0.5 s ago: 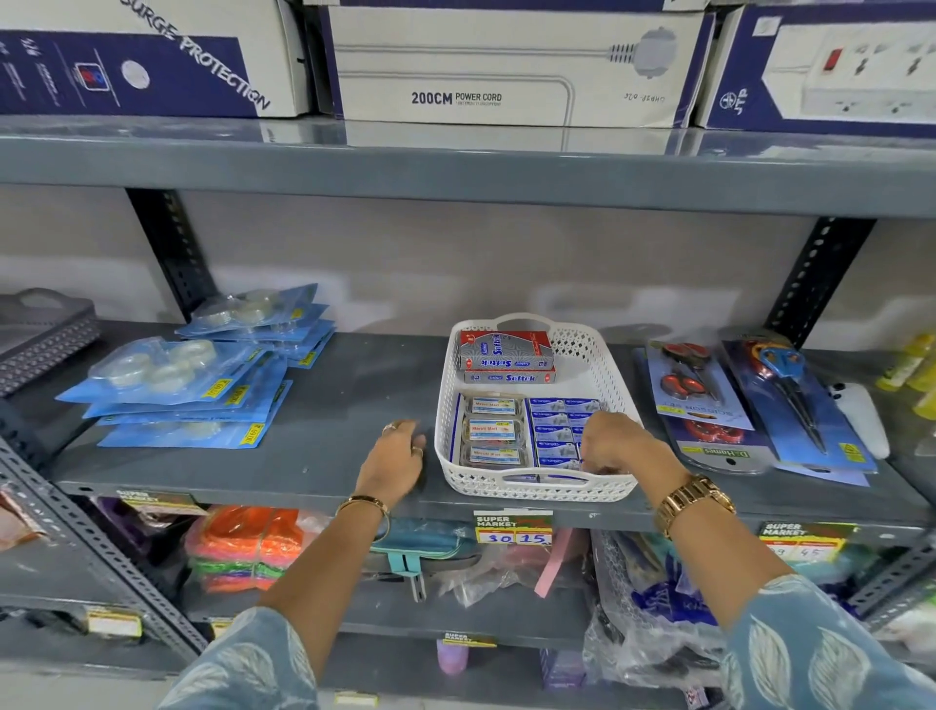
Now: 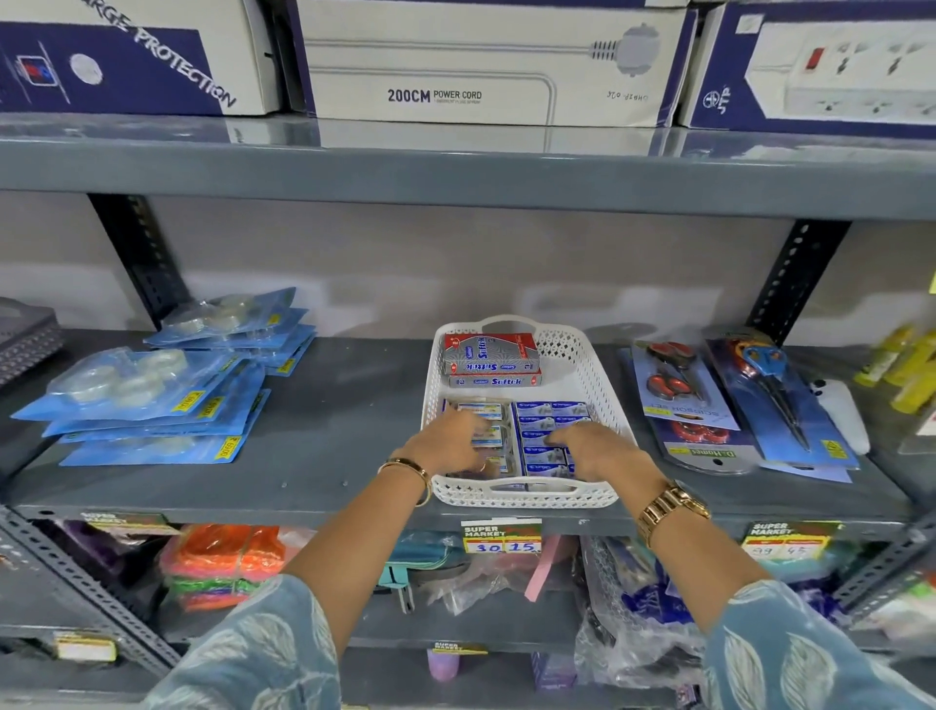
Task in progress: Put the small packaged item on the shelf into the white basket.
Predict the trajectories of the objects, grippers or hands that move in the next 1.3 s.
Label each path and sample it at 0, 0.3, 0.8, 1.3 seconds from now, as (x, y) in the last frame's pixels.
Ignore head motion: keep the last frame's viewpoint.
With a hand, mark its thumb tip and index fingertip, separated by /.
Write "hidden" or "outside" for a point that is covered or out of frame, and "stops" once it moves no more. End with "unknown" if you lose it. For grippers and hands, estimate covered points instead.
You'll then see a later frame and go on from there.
open box of small silver-wrapped packets: (481, 438) (477, 435) (478, 418) (479, 418)
open box of small blue-and-white packets: (553, 438) (550, 433) (546, 415) (546, 413)
right hand: (579, 462)/(546, 435) (573, 467)/(544, 431) (562, 454)/(546, 419) (553, 439)/(539, 413)

